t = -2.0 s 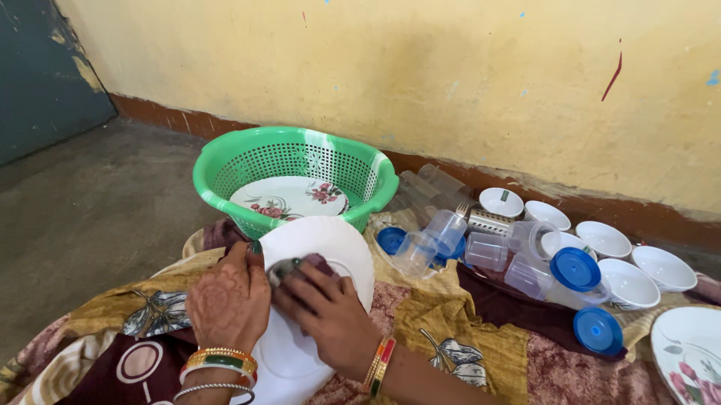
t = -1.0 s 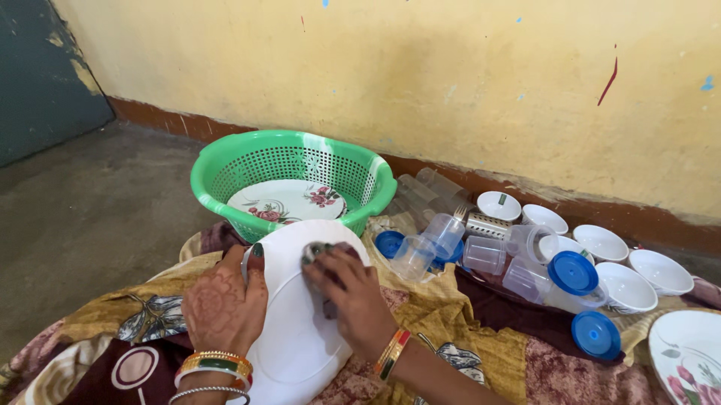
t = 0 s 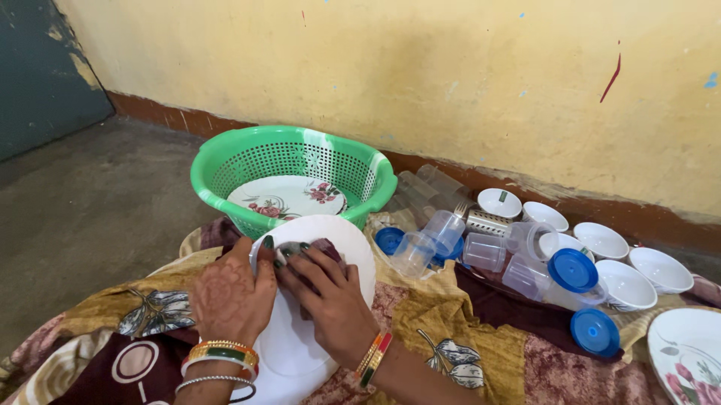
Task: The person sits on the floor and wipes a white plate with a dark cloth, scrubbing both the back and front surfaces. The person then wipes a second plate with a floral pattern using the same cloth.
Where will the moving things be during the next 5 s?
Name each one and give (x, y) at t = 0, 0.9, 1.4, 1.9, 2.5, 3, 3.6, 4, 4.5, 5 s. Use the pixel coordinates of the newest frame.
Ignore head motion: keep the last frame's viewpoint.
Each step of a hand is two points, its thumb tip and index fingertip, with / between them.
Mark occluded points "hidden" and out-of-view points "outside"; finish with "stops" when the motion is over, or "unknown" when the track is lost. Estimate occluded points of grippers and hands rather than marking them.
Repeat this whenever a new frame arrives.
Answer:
white plate with pink rose pattern: (304, 313) (308, 313) (309, 318) (299, 314) (319, 307) (317, 306) (295, 312) stops
dark maroon wiping cloth: (309, 256) (307, 263) (316, 268) (359, 289) (315, 250) (307, 259) (336, 328) (295, 343) (316, 285) (312, 341)
left hand: (269, 248)/(255, 255) (259, 244)/(254, 246) (271, 249)/(251, 257) (266, 264)/(232, 264) (279, 244)/(270, 248) (269, 250)/(259, 249) (251, 254)/(237, 264) (253, 251)/(237, 263) (257, 245)/(242, 260) (255, 252)/(241, 262)
right hand: (315, 310)/(284, 274) (320, 281)/(294, 240) (322, 254)/(310, 214) (363, 252)/(358, 225) (320, 239)/(310, 209) (303, 258)/(289, 223) (353, 287)/(366, 263) (287, 357)/(286, 312) (317, 273)/(316, 232) (313, 342)/(312, 303)

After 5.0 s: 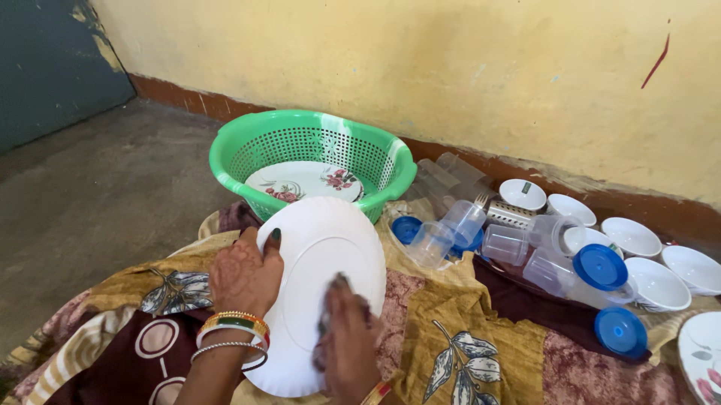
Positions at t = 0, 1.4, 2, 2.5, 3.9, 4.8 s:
white plate with pink rose pattern: (315, 296) (328, 293) (319, 293) (315, 290) (387, 329) (390, 331)
dark maroon wiping cloth: (330, 326) (364, 272) (395, 290) (461, 259) (338, 326) (340, 326)
left hand: (275, 235)/(260, 245) (297, 240)/(284, 255) (182, 299)/(200, 288) (215, 309)/(236, 284) (319, 296)/(330, 284) (320, 306)/(335, 299)
right hand: (331, 327)/(330, 288) (381, 220)/(381, 197) (428, 255)/(419, 249) (432, 205)/(411, 208) (341, 333)/(334, 285) (347, 350)/(327, 312)

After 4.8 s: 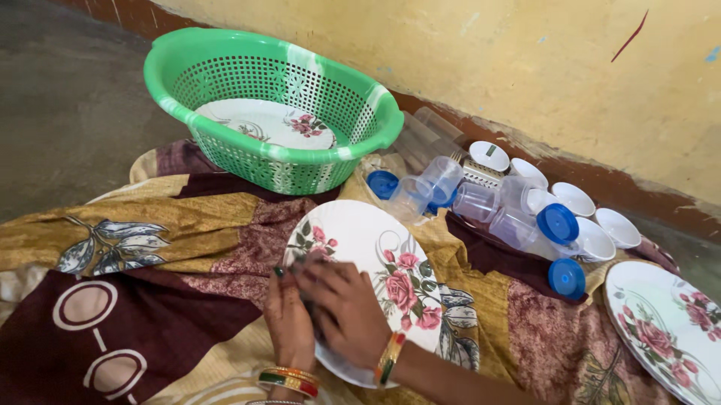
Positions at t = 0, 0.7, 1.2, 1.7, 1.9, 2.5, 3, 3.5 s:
dark maroon wiping cloth: (312, 290) (327, 299) (317, 265) (333, 231) (323, 260) (333, 250) (325, 233) (418, 275)
left hand: (284, 269)/(297, 260) (293, 272)/(296, 261) (301, 271)/(296, 257) (310, 270)/(307, 255) (304, 270)/(301, 254) (294, 275)/(288, 259) (303, 270)/(303, 260) (298, 265)/(299, 255)
right hand: (321, 315)/(297, 275) (343, 325)/(315, 296) (330, 284)/(309, 246) (336, 253)/(317, 213) (331, 273)/(308, 235) (335, 266)/(315, 232) (334, 256)/(315, 210) (402, 284)/(401, 250)

